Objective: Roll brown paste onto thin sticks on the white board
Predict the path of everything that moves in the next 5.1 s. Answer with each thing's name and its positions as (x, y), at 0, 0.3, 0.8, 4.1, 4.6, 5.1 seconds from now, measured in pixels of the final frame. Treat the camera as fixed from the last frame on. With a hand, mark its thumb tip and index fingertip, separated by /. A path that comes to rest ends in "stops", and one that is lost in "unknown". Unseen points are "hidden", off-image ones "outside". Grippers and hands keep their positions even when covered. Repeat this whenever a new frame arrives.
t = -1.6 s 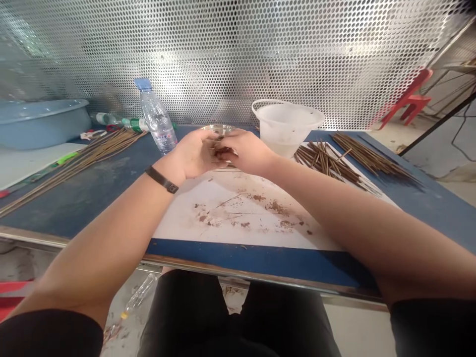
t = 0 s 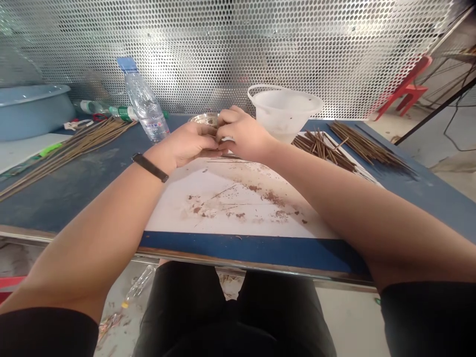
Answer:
brown paste piece: (218, 144) (203, 137) (183, 124) hidden hidden hidden
small brown paste lump: hidden (224, 131) (202, 145) hidden hidden (199, 149)
left hand: (224, 147)/(227, 140) (213, 140)/(210, 137) (186, 92)/(179, 119) unknown
right hand: (219, 142)/(218, 149) (222, 137)/(218, 142) (198, 149)/(203, 154) (153, 209)/(111, 106) (172, 183)/(145, 107) (224, 127)/(222, 113)

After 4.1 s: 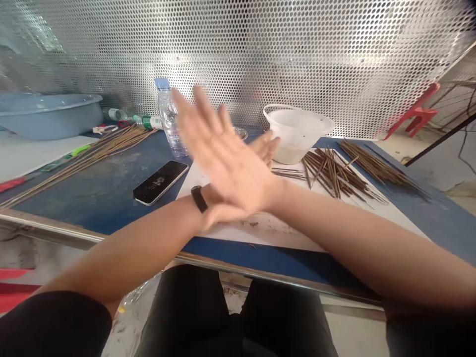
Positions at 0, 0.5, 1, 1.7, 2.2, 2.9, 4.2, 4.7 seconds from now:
brown paste piece: hidden hidden hidden (237, 167) (243, 170) (243, 176) (243, 176) (246, 173)
thin bare stick: hidden hidden hidden hidden (255, 136) (254, 144) (243, 150) (248, 142)
right hand: (181, 211)/(163, 124) (195, 189)/(183, 123) (242, 141)/(240, 128) (261, 161)/(256, 163) (259, 134)/(254, 135) (257, 122)/(266, 125) (246, 143)/(256, 141) (245, 130)/(255, 130)

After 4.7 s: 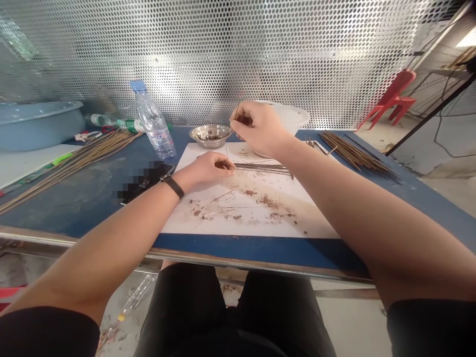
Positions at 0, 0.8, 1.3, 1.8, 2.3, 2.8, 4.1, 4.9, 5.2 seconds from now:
thin bare stick: (228, 139) (229, 146) (227, 146) (226, 146) (226, 146) (227, 145) (230, 146) stops
left hand: (235, 175)/(232, 172) (238, 155)/(232, 160) (238, 154)/(231, 162) (236, 155)/(229, 162) (238, 156)/(231, 164) (239, 154)/(230, 163) (242, 154)/(231, 164) (242, 157)/(232, 166) (239, 153)/(230, 164)
right hand: (224, 127)/(233, 126) (224, 135)/(235, 138) (225, 153)/(231, 152) (225, 153)/(230, 152) (223, 154)/(230, 153) (226, 150)/(231, 150) (231, 154)/(235, 150) (228, 154)/(237, 154) (223, 155)/(235, 154)

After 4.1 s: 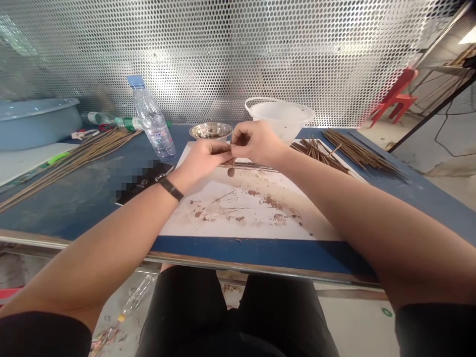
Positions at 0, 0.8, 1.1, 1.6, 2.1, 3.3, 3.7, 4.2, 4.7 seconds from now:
brown paste piece: (231, 172) (228, 174) (227, 176) (230, 175) (234, 172) (240, 175) (246, 169) (255, 161) (249, 163)
thin bare stick: (231, 145) (230, 147) (231, 148) (231, 147) (233, 149) (242, 149) (261, 130) (283, 138) (278, 138)
left hand: (245, 153)/(232, 164) (244, 156)/(233, 166) (241, 153)/(232, 164) (245, 154)/(232, 164) (240, 179)/(238, 176) (242, 187)/(240, 183) (248, 177)/(243, 173) (244, 173)/(235, 168) (243, 177)/(230, 169)
right hand: (233, 153)/(237, 149) (229, 154)/(239, 154) (224, 155)/(237, 154) (227, 152)/(237, 152) (231, 160)/(238, 160) (242, 174)/(245, 178) (240, 163)/(247, 169) (246, 146)/(257, 155) (242, 147)/(254, 161)

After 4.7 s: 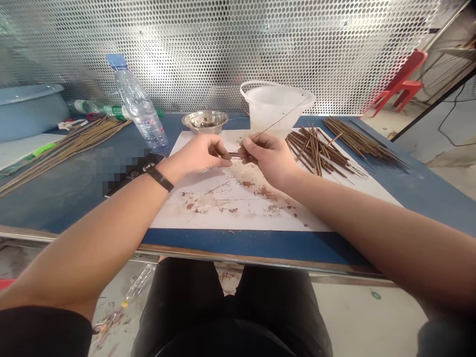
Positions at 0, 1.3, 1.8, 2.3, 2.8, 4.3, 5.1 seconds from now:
brown paste piece: (242, 152) (240, 148) (239, 167) (239, 180) (237, 181) hidden hidden
thin bare stick: (274, 124) (274, 119) (267, 132) hidden hidden hidden hidden
left hand: (237, 167)/(224, 158) (238, 164)/(223, 158) (235, 168)/(225, 165) (236, 187)/(232, 176) (233, 186)/(230, 182) (216, 152)/(209, 165) (214, 153)/(207, 164)
right hand: (236, 134)/(248, 150) (237, 135)/(244, 149) (229, 149)/(252, 169) (245, 178)/(248, 181) (248, 179)/(251, 184) (214, 170)/(232, 155) (222, 175)/(235, 159)

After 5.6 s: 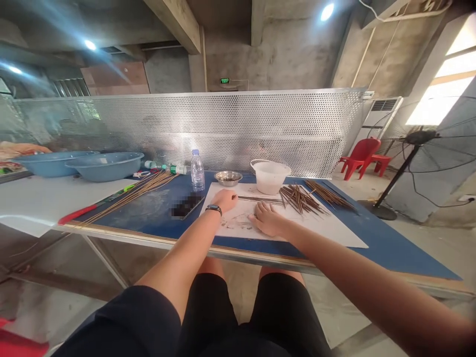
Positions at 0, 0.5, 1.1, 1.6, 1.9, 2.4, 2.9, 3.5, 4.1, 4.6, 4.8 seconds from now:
brown paste piece: hidden hidden hidden hidden (259, 214) (250, 214) (244, 215) (244, 213) (244, 213) (244, 213) hidden
thin bare stick: hidden (283, 223) (286, 224) (279, 218) (276, 216) (267, 215) (260, 215) stops
right hand: (248, 216)/(254, 207) (249, 243)/(255, 221) (248, 240)/(254, 220) (244, 213)/(252, 204) (261, 215)/(261, 212) (263, 213)/(261, 217) (262, 208)/(257, 210) (260, 202)/(253, 200) (260, 197)/(256, 197) (253, 200)/(251, 202) (234, 211)/(238, 203)

